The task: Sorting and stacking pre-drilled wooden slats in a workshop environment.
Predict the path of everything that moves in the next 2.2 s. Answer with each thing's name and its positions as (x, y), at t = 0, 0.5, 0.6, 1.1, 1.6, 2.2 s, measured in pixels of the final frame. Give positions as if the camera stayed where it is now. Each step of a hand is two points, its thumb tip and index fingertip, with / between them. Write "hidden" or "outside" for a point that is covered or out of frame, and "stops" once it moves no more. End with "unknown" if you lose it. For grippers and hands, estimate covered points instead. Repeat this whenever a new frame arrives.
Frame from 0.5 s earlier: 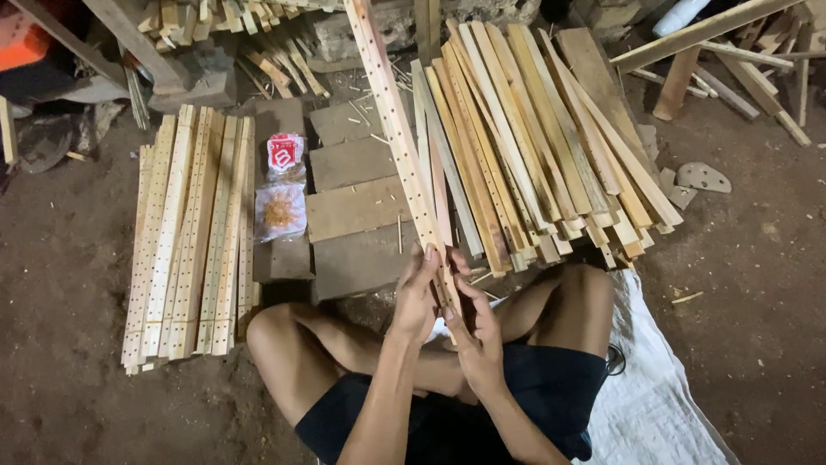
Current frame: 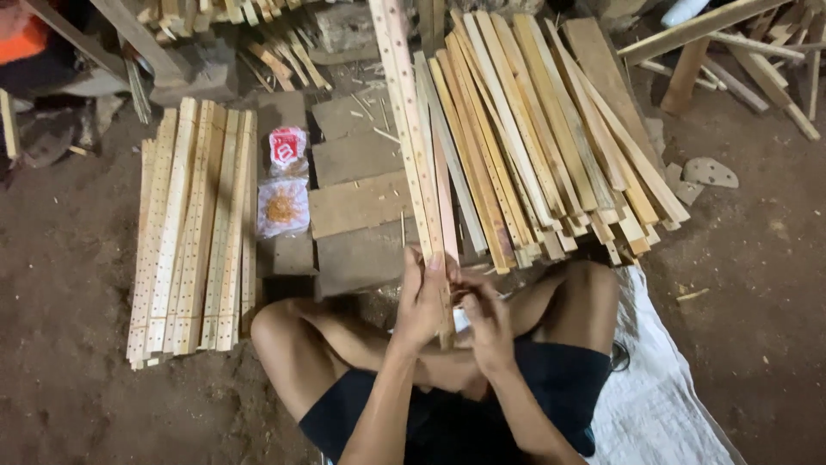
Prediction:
bunch of pale drilled wooden slats: (417, 161) (492, 212) (490, 235) (467, 283) (442, 327) (433, 329)
left hand: (435, 256)/(440, 261) (410, 377)/(392, 353) (399, 380)/(386, 371) (366, 405)/(347, 393) (400, 399)/(410, 389) (407, 394)/(394, 381)
right hand: (464, 295)/(456, 281) (549, 160)/(544, 131) (561, 164)/(580, 112) (535, 231)/(587, 162) (470, 311)/(498, 252) (463, 299)/(454, 258)

